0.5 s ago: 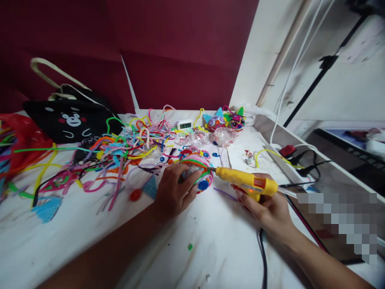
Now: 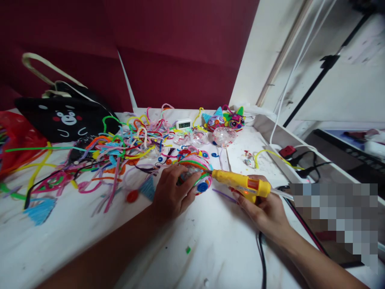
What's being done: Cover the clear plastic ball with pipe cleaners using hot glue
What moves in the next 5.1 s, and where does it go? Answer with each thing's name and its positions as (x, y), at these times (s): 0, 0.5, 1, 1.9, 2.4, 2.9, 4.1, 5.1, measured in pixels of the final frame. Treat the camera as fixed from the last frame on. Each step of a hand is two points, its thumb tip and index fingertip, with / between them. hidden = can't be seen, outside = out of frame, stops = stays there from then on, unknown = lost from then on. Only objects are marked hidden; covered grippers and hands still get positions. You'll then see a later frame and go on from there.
yellow hot glue gun: (245, 185) (243, 184) (243, 185) (242, 184) (242, 185) (242, 185) (225, 204) (227, 207)
right hand: (237, 195)/(238, 187) (234, 196)/(235, 188) (235, 197)/(235, 188) (236, 198)/(238, 187) (236, 197)/(237, 188) (236, 198)/(237, 189) (237, 208)/(237, 202) (203, 171)/(208, 163)

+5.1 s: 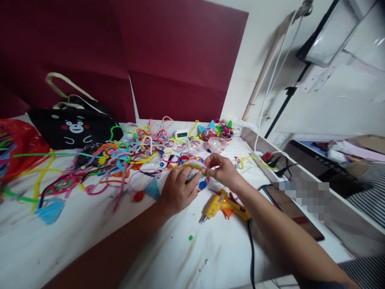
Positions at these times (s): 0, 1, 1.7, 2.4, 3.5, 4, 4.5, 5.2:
left hand: (196, 184)/(201, 173) (184, 171)/(189, 164) (184, 173)/(189, 165) (183, 174)/(189, 165) (175, 178)/(177, 167) (175, 177)/(176, 169) (180, 177)/(182, 165) (183, 178)/(187, 167)

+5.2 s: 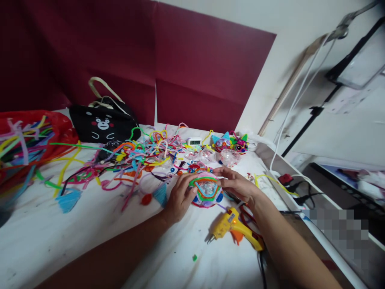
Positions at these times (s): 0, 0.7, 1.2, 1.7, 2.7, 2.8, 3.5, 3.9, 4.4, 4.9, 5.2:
left hand: (195, 187)/(200, 177) (193, 186)/(199, 177) (194, 188)/(198, 177) (199, 195)/(198, 175) (195, 185)/(198, 174) (195, 185)/(197, 173) (194, 181)/(198, 173) (194, 182)/(198, 173) (191, 179)/(197, 173) stops

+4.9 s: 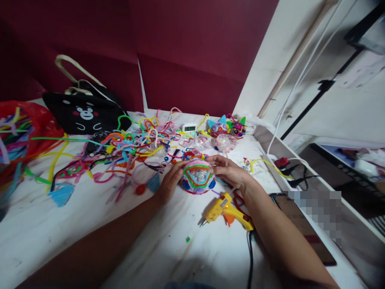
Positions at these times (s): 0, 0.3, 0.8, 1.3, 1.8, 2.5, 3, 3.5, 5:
plastic ball with pipe cleaners: (199, 176) (198, 175) (198, 175) (198, 175) (198, 175) (198, 175) (196, 178) (193, 184) (205, 190)
left hand: (183, 169)/(189, 162) (183, 169)/(189, 162) (186, 173)/(190, 162) (191, 183)/(189, 163) (191, 180)/(190, 163) (190, 180)/(189, 163) (190, 182)/(190, 163) (184, 177)/(186, 161) (134, 163)/(130, 168)
right hand: (209, 173)/(210, 162) (209, 173)/(209, 161) (210, 173)/(209, 161) (210, 173)/(209, 161) (211, 173)/(210, 161) (212, 171)/(210, 160) (218, 156)/(217, 154) (232, 145)/(230, 148) (249, 143)/(247, 147)

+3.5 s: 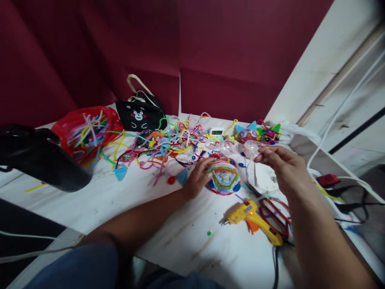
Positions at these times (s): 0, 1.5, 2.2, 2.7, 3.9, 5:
plastic ball with pipe cleaners: (223, 177) (233, 183) (233, 183) (233, 183) (223, 179) (223, 178)
pink pipe cleaner: (160, 172) (162, 168) (217, 156) (221, 159) (234, 177) (227, 186)
left hand: (211, 173)/(213, 160) (169, 156)/(165, 159) (227, 159)/(220, 162) (230, 164)/(224, 165) (214, 177)/(219, 164) (212, 176)/(221, 165)
right hand: (263, 149)/(260, 152) (283, 147)/(280, 151) (230, 175)/(228, 168) (229, 174)/(226, 170) (249, 192)/(248, 192) (232, 191)/(225, 184)

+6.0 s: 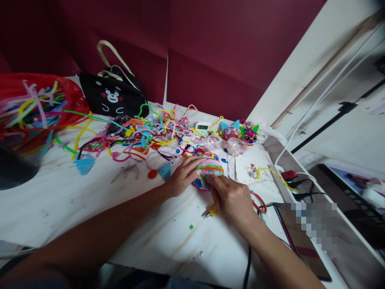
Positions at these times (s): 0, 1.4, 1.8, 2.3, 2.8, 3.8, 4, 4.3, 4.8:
yellow hot glue gun: (215, 210) (215, 210) (215, 210) (215, 210) (229, 205) (239, 187) (247, 170) (250, 170) (244, 187)
pink pipe cleaner: (208, 178) (209, 177) (210, 177) (200, 220) (192, 217) stops
right hand: (213, 185)/(207, 178) (212, 184)/(207, 180) (215, 186)/(210, 179) (199, 228)/(198, 220) (239, 215)/(235, 206) (254, 203)/(247, 194) (253, 191)/(250, 180) (245, 186)/(248, 180) (239, 199)/(242, 190)

